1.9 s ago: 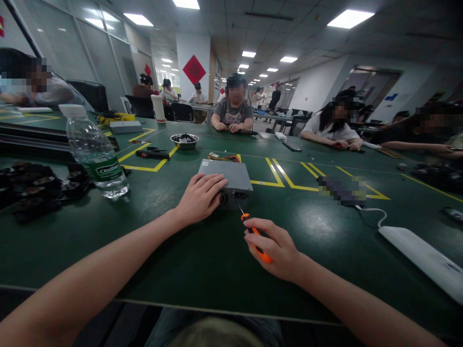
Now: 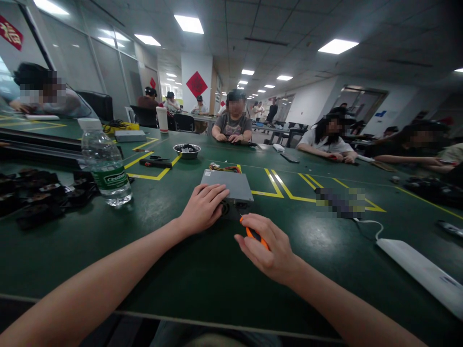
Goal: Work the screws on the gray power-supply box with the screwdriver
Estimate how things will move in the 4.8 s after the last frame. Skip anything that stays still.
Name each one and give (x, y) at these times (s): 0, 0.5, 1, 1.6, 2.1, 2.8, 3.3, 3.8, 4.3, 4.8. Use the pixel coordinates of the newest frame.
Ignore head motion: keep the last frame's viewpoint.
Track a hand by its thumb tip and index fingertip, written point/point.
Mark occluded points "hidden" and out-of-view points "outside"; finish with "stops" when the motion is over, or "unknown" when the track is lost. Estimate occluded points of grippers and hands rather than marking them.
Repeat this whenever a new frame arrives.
orange and black screwdriver: (250, 229) (246, 231) (248, 232) (249, 232) (255, 230) (258, 228) (274, 234) (278, 230) (269, 232) (270, 237)
left hand: (221, 205)/(231, 192) (221, 205)/(231, 192) (221, 206)/(231, 193) (221, 209)/(230, 203) (220, 212)/(231, 206) (220, 213)/(233, 206) (220, 213)/(233, 206) (221, 212)/(228, 209) (221, 213)/(228, 209) (223, 207)/(229, 194)
right hand: (244, 239)/(240, 242) (244, 241)/(240, 248) (245, 240)/(241, 245) (245, 242)/(243, 246) (257, 238)/(254, 240) (255, 235)/(258, 230) (271, 241)/(277, 237) (275, 237)/(282, 234) (266, 239)/(269, 240) (270, 250)/(269, 242)

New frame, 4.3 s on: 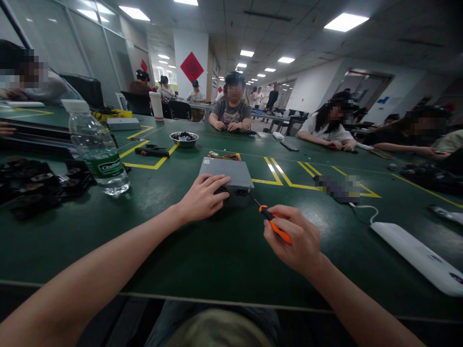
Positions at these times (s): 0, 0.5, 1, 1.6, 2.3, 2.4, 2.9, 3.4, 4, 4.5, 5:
orange and black screwdriver: (270, 217) (271, 221) (276, 225) (283, 239) (282, 239) (281, 239) (283, 239) (281, 237) (282, 236) (283, 239) (286, 240)
left hand: (222, 200)/(228, 196) (223, 194)/(229, 181) (207, 175)/(210, 164) (214, 181)/(219, 172) (227, 199)/(235, 185) (227, 199)/(235, 186) (232, 209)/(246, 196) (240, 215)/(256, 203) (241, 213)/(258, 200) stops
right hand: (267, 224)/(270, 224) (271, 233)/(270, 226) (280, 235)/(284, 226) (289, 251)/(296, 245) (284, 252)/(295, 246) (280, 252)/(291, 248) (279, 251)/(290, 243) (281, 249)/(285, 243) (284, 244)/(286, 238) (281, 248)/(283, 241) (287, 249)/(289, 244)

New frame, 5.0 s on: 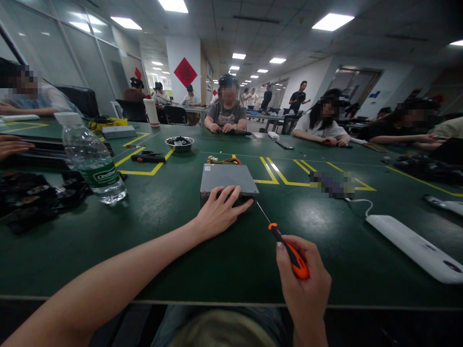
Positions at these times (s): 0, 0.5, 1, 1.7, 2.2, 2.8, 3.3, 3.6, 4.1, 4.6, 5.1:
orange and black screwdriver: (280, 238) (279, 237) (275, 237) (271, 241) (260, 241) (268, 242) (269, 241) (272, 239) (273, 242) (280, 251) (258, 242)
left hand: (236, 212)/(252, 200) (238, 212)/(253, 200) (236, 212)/(252, 202) (224, 201)/(227, 185) (221, 198)/(225, 186) (220, 196)/(225, 186) (220, 197)/(226, 185) (235, 215)/(245, 204) (240, 218)/(251, 203) (232, 216)/(247, 205) (226, 205)/(234, 187)
right hand: (280, 247)/(283, 241) (279, 245)/(281, 240) (272, 246)/(275, 240) (264, 252)/(264, 242) (255, 252)/(253, 247) (265, 254)/(264, 247) (266, 253)/(264, 246) (270, 249)/(272, 237) (269, 249)/(272, 243) (283, 260)/(282, 255) (257, 250)/(257, 243)

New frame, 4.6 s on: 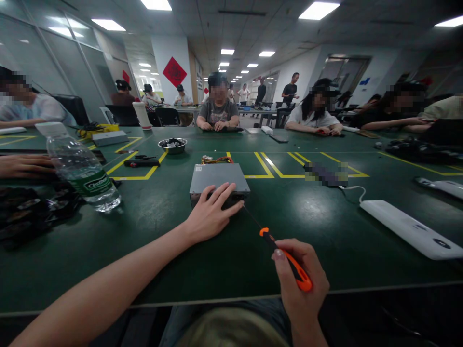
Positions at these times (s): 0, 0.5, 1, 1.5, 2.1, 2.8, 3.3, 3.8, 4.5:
orange and black screwdriver: (273, 244) (252, 237) (254, 237) (252, 234) (242, 228) (245, 227) (242, 225) (239, 227) (243, 224)
left hand: (227, 214)/(241, 202) (220, 203)/(227, 185) (220, 203)/(228, 185) (220, 202)/(227, 186) (218, 198)/(224, 182) stops
right hand: (277, 252)/(276, 248) (252, 245)/(251, 239) (253, 244)/(253, 238) (251, 242)/(250, 237) (234, 233)/(241, 234) (240, 249)/(237, 236) (242, 250)/(236, 243) (239, 246)/(234, 247) (246, 236)/(244, 241)

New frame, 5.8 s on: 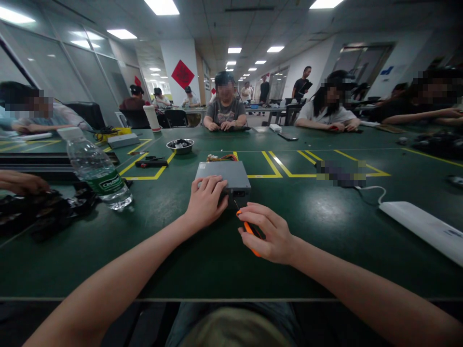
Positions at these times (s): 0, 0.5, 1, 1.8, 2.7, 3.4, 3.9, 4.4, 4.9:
orange and black screwdriver: (246, 224) (247, 226) (262, 227) (264, 224) (267, 213) (264, 216) (268, 211) (268, 211) (266, 215)
right hand: (244, 231)/(242, 236) (246, 240)/(241, 242) (261, 239)/(256, 240) (262, 234)/(259, 234) (263, 219)/(263, 223) (261, 224)/(258, 230) (262, 221)/(262, 227) (265, 217)/(263, 223) (262, 224)/(263, 225)

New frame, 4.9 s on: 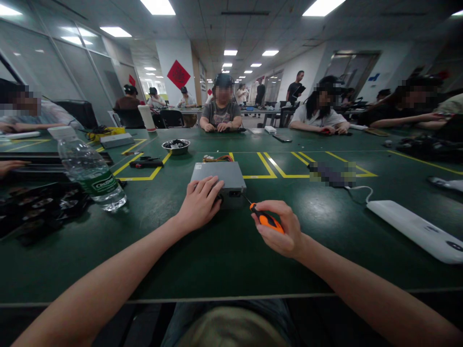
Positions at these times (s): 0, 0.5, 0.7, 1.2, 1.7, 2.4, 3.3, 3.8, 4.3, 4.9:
orange and black screwdriver: (260, 214) (259, 216) (258, 216) (256, 221) (257, 227) (254, 230) (248, 233) (248, 232) (265, 219) (274, 221)
left hand: (218, 199)/(225, 183) (219, 199)/(225, 183) (219, 200)/(224, 183) (218, 200)/(224, 183) (219, 200)/(224, 184) (219, 200)/(224, 183) (218, 199)/(224, 183) (219, 200)/(224, 183) (224, 206)/(239, 195) (230, 206)/(242, 195)
right hand: (257, 222)/(257, 224) (253, 223)/(252, 228) (252, 226)/(249, 227) (250, 227)/(251, 234) (251, 242)/(253, 241) (244, 248)/(250, 247) (236, 251)/(242, 245) (237, 248)/(242, 244) (259, 226)/(259, 221) (266, 226)/(268, 227)

